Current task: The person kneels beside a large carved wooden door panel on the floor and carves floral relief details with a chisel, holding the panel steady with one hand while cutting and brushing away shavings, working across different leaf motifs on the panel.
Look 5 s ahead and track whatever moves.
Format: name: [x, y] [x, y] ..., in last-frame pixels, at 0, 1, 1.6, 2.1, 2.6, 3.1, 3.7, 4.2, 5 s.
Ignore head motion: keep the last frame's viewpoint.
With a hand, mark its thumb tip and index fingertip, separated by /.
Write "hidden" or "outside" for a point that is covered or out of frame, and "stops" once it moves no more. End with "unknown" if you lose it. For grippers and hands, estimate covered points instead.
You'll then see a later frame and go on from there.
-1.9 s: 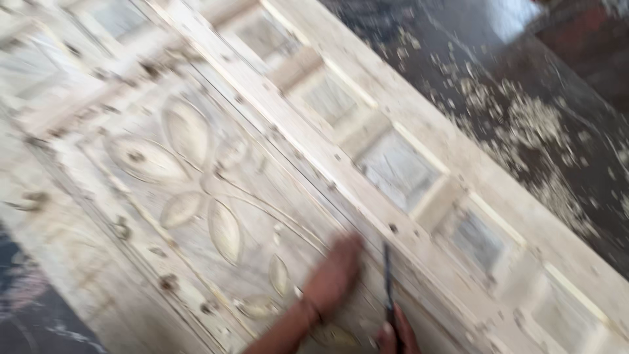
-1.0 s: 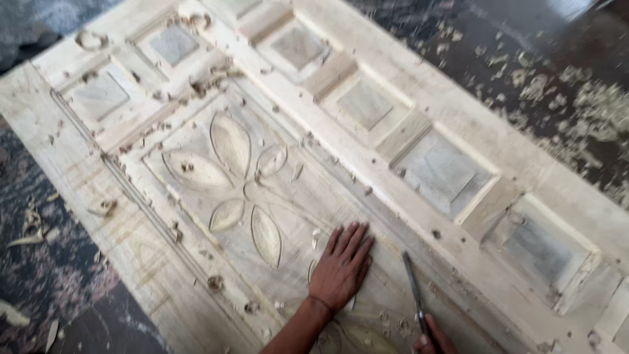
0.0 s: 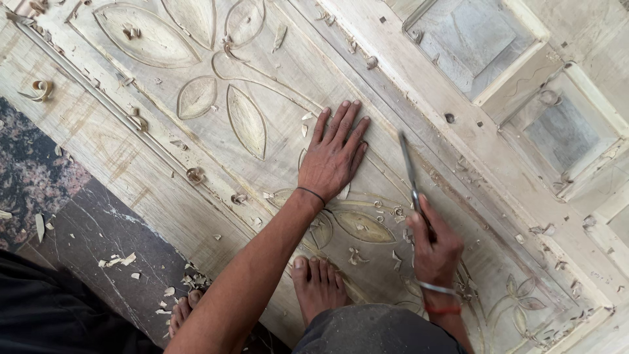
steel chisel with dark wooden handle: [414, 190] [421, 190] [417, 184] [419, 183] [414, 177] [410, 174] [408, 172] [412, 179] [408, 167]
left hand: [366, 145]/[367, 116] [367, 143]/[368, 114] [369, 141]/[368, 110] [367, 139]/[363, 108] [365, 135]/[360, 106] [364, 136]/[359, 104] [364, 134]/[357, 103] [353, 127]/[336, 97] [356, 125]/[337, 93]
right hand: [418, 217]/[426, 198] [422, 217]/[430, 196] [422, 212]/[428, 192] [419, 206]/[427, 186] [417, 205]/[424, 184] [415, 203]/[422, 183] [412, 201]/[419, 181] [414, 203]/[420, 183] [410, 194]/[416, 174]

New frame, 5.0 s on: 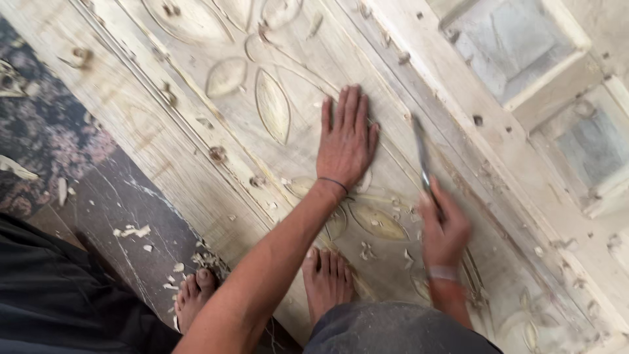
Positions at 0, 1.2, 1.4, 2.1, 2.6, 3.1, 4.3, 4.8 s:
steel chisel with dark wooden handle: [425, 171] [440, 195] [422, 165] [441, 199] [436, 184] [430, 176] [437, 193] [436, 190]
right hand: [424, 199]/[433, 179] [434, 207]/[443, 188] [426, 194]/[434, 175] [437, 210]/[444, 190] [433, 201]/[441, 181] [428, 194]/[437, 174] [437, 221]/[448, 203] [438, 215]/[447, 196]

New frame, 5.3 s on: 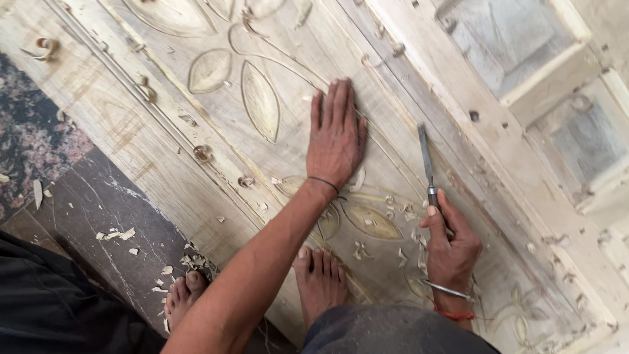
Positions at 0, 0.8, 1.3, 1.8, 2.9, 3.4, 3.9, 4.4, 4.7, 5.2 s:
steel chisel with dark wooden handle: [430, 183] [432, 182] [423, 170] [425, 175] [427, 174] [412, 149] [422, 169] stops
right hand: [429, 206]/[438, 187] [432, 206]/[441, 186] [428, 199]/[436, 179] [426, 199]/[435, 179] [427, 193]/[436, 173] [420, 181]/[428, 162] [422, 193]/[430, 173] stops

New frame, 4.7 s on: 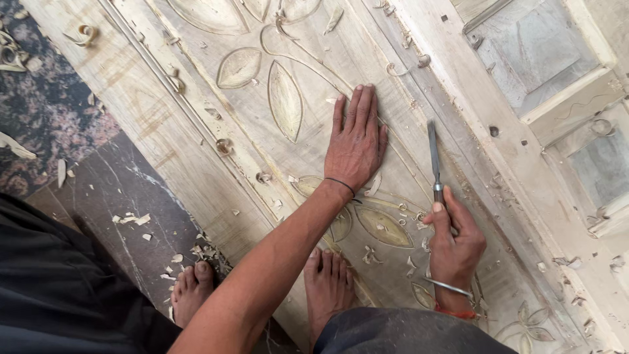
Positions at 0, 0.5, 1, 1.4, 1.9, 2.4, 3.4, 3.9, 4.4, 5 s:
steel chisel with dark wooden handle: [437, 181] [436, 181] [430, 182] [488, 172] [419, 159] [420, 162] [414, 147] [418, 151] [419, 146] [414, 141]
left hand: [386, 127]/[370, 91] [386, 128]/[370, 93] [387, 119]/[372, 82] [414, 195]/[434, 175] [329, 95]/[324, 67] stops
right hand: [435, 199]/[444, 179] [435, 200]/[444, 182] [428, 208]/[437, 190] [460, 206]/[481, 182] [417, 188]/[429, 168] [417, 193]/[430, 172] [415, 183]/[426, 158] [418, 181]/[430, 158] [418, 174]/[427, 150] [414, 172]/[425, 150]

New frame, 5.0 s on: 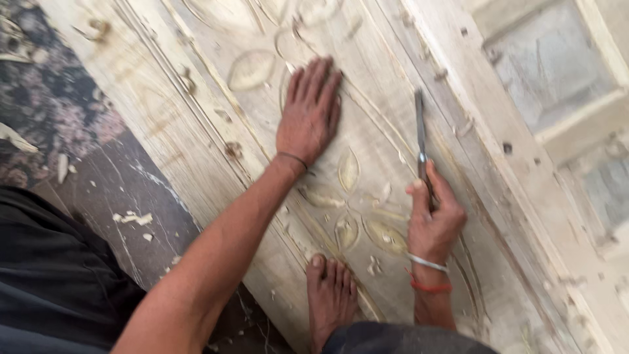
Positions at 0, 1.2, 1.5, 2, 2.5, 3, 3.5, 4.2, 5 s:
steel chisel with dark wooden handle: [422, 151] [417, 141] [407, 122] [419, 144] [417, 146] [415, 140] [404, 116] [423, 159] [424, 157]
right hand: [420, 182]/[432, 160] [418, 177]/[429, 155] [412, 160]/[420, 138] [418, 176]/[429, 154] [415, 174]/[424, 151] [413, 168]/[424, 146] [407, 156]/[417, 132] [420, 191]/[433, 172] [421, 186]/[434, 165]

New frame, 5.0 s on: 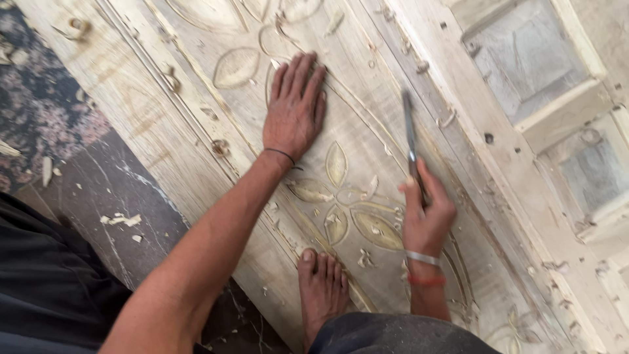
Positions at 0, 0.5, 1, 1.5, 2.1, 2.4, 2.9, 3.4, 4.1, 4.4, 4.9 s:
steel chisel with dark wooden handle: [412, 150] [419, 164] [422, 160] [422, 164] [420, 158] [420, 151] [412, 144] [406, 129] [412, 144] [408, 140] [405, 135]
right hand: [410, 180]/[421, 158] [418, 195]/[430, 174] [423, 189]/[432, 168] [420, 185]/[429, 164] [417, 183]/[427, 162] [417, 176]/[427, 153] [411, 172]/[421, 150] [408, 165]/[417, 141] [409, 174]/[420, 151] [407, 170]/[418, 148] [405, 164]/[414, 141]

